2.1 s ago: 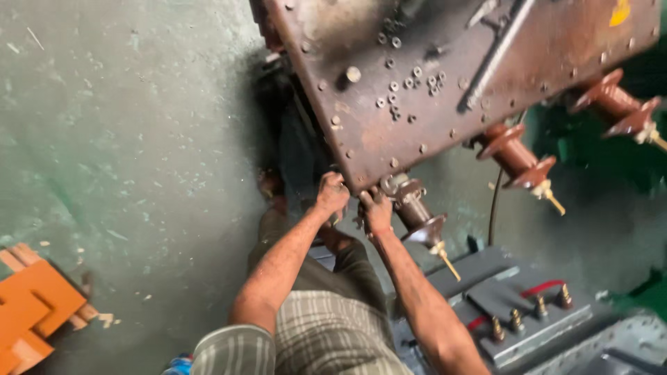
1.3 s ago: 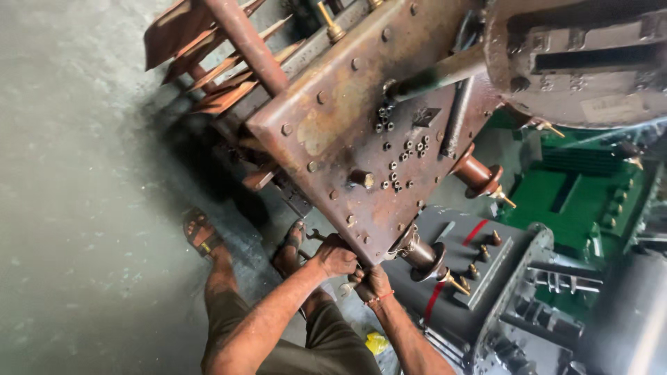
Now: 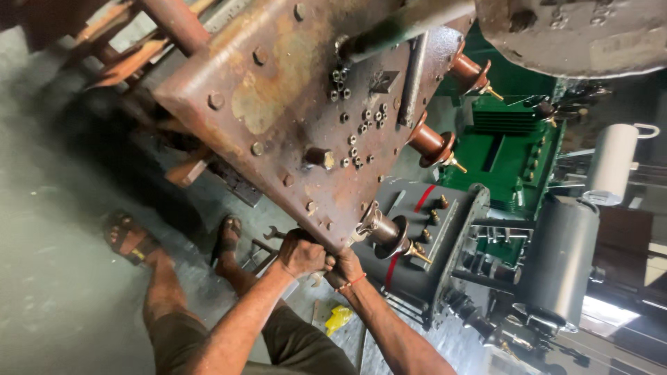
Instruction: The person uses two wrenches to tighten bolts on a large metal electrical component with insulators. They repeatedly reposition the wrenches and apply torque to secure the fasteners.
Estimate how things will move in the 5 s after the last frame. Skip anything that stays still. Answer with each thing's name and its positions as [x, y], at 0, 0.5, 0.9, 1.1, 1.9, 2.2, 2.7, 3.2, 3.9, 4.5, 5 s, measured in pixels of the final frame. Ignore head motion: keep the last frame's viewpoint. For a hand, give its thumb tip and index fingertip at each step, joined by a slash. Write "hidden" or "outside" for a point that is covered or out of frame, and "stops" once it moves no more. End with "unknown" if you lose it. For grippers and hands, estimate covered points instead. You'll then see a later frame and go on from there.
small silver open-ended wrench: [286, 236] [285, 225] [283, 223] [285, 219] [277, 238] [272, 251] [261, 279] hidden hidden hidden hidden
larger steel open-ended wrench: [322, 275] [328, 264] [329, 262] [327, 261] [325, 277] [312, 269] [284, 263] [277, 273] [283, 290] [259, 283] [265, 287]
left hand: [335, 255]/[331, 247] [333, 243]/[330, 236] [335, 242]/[331, 235] [333, 242]/[337, 231] [322, 247]/[327, 238] [303, 243]/[309, 232] [282, 270]/[266, 277] [278, 263]/[267, 248] [264, 261]/[254, 248] [275, 265]/[267, 250] [271, 262]/[261, 245]
right hand: [335, 241]/[331, 239] [335, 234]/[333, 230] [334, 231]/[333, 229] [331, 231]/[332, 230] [323, 243]/[321, 242] [315, 242]/[314, 232] [277, 247]/[271, 230] [273, 254]/[279, 245] [283, 268]/[299, 268] [256, 262]/[270, 257] [269, 263]/[282, 256]

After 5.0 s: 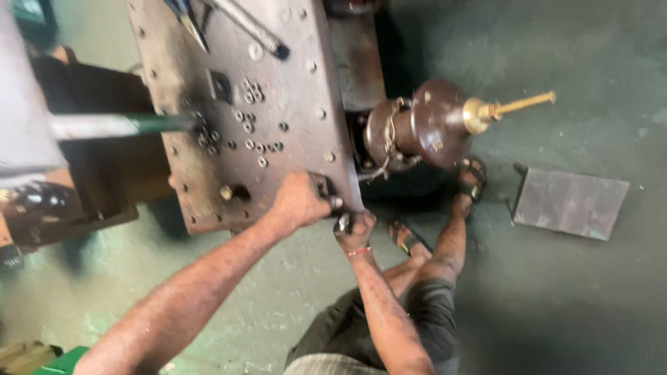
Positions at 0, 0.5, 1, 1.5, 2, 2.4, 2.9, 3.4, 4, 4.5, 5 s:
larger steel open-ended wrench: [344, 222] [345, 225] [431, 143] [367, 127] [364, 117] [419, 76] [368, 77] [439, 229] [407, 231] [380, 202] hidden
left hand: [337, 199]/[325, 191] [335, 204]/[325, 196] [309, 214]/[298, 209] [309, 225]/[304, 224] [295, 234]/[297, 231] [313, 228]/[310, 224] [329, 218]/[317, 213] [334, 201]/[321, 199] [355, 177]/[354, 191] [362, 167]/[359, 173] [346, 177]/[359, 175]
right hand: [337, 201]/[336, 190] [337, 207]/[338, 194] [423, 147]/[423, 138] [365, 126]/[365, 118] [362, 133]/[362, 117] [416, 96]/[424, 78] [399, 104]/[384, 74] [435, 239]/[433, 232] [393, 253]/[396, 236] [382, 237]/[390, 233] [359, 226]/[363, 227]

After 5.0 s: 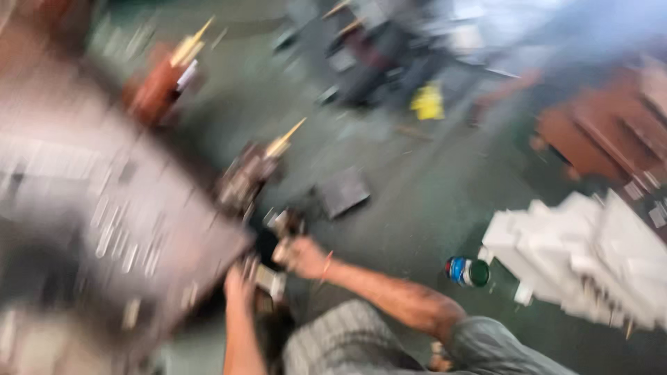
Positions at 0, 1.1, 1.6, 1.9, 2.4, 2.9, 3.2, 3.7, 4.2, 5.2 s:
small silver open-ended wrench: hidden [286, 282] [277, 275] [275, 282] [256, 278] [250, 278] [251, 274] [252, 264] [253, 254] hidden
larger steel open-ended wrench: hidden [289, 249] [254, 242] [250, 240] [220, 240] [214, 240] [214, 237] [225, 233] [226, 229] [252, 215]
left hand: [236, 245]/[243, 239] [269, 244]/[270, 242] [252, 239]/[258, 244] [249, 238]/[255, 248] [237, 235]/[237, 232] [228, 235]/[227, 233] [228, 232]/[229, 232] [234, 232]/[238, 231] [211, 225]/[216, 228] [218, 247]/[219, 246]
right hand: [273, 254]/[275, 256] [302, 257]/[296, 249] [270, 243]/[262, 239] [263, 238]/[258, 236] [237, 238]/[230, 233] [233, 240]/[222, 235] [231, 239]/[219, 234] [254, 246]/[231, 234] [258, 239]/[236, 227] [243, 227]/[237, 222]

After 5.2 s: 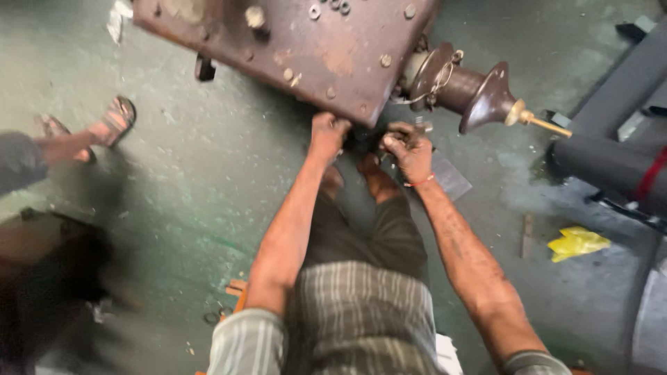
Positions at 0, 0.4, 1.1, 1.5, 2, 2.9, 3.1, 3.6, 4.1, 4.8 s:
small silver open-ended wrench: hidden hidden [338, 212] [344, 155] [329, 159] hidden hidden [292, 122] [331, 123] [348, 106]
larger steel open-ended wrench: [401, 141] [393, 124] [396, 199] [383, 179] [395, 137] [385, 125] [388, 127] [395, 123] [350, 167] [351, 153]
left hand: [352, 114]/[354, 114] [351, 123]/[355, 116] [344, 180]/[346, 171] [347, 111]/[349, 109] [348, 110]/[345, 108] [353, 114]/[345, 110] [352, 113]/[345, 104] [356, 114]/[335, 98] [355, 126]/[367, 117] [379, 101]/[381, 124]
right hand: [385, 136]/[388, 126] [369, 117]/[371, 115] [386, 174]/[387, 169] [364, 165]/[362, 165] [369, 128]/[366, 127] [353, 114]/[359, 119] [354, 116]/[355, 121] [366, 114]/[371, 107] [360, 160]/[353, 128] [373, 107]/[366, 111]

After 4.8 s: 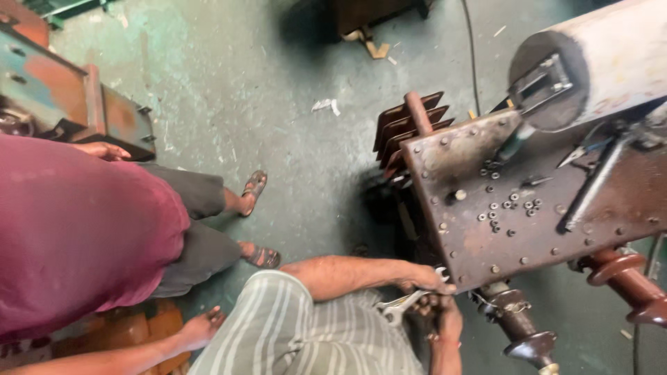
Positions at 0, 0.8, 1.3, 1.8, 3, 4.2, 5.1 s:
small silver open-ended wrench: [435, 275] [437, 244] [435, 241] [430, 241] stops
larger steel open-ended wrench: [406, 302] [435, 242] [433, 239] [428, 240] stops
left hand: [457, 291]/[445, 305] [463, 276]/[468, 265] [460, 277]/[465, 262] [458, 274]/[462, 262] [456, 276]/[461, 263] [457, 273]/[460, 261] [453, 278]/[458, 261]
right hand: [445, 291]/[438, 288] [465, 272]/[467, 264] [467, 268]/[468, 263] [463, 275]/[463, 273] [459, 277]/[461, 270] [456, 271]/[457, 263] [451, 272]/[451, 267]

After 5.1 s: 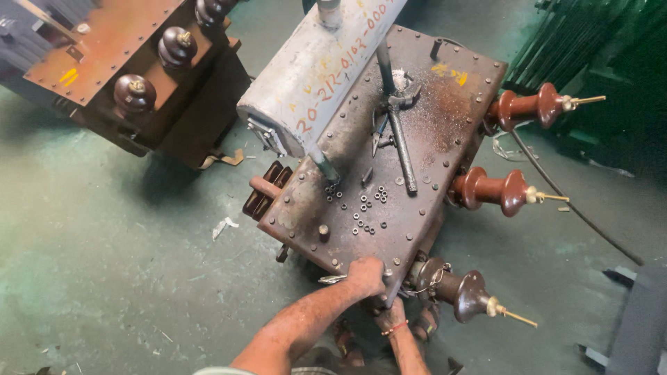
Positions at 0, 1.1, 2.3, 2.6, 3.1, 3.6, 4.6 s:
right hand: [380, 288]/[377, 285] [379, 286]/[381, 293] [380, 287]/[378, 291] [383, 290]/[383, 296] [383, 281]/[373, 284] [384, 288]/[383, 298] [385, 280]/[383, 289]

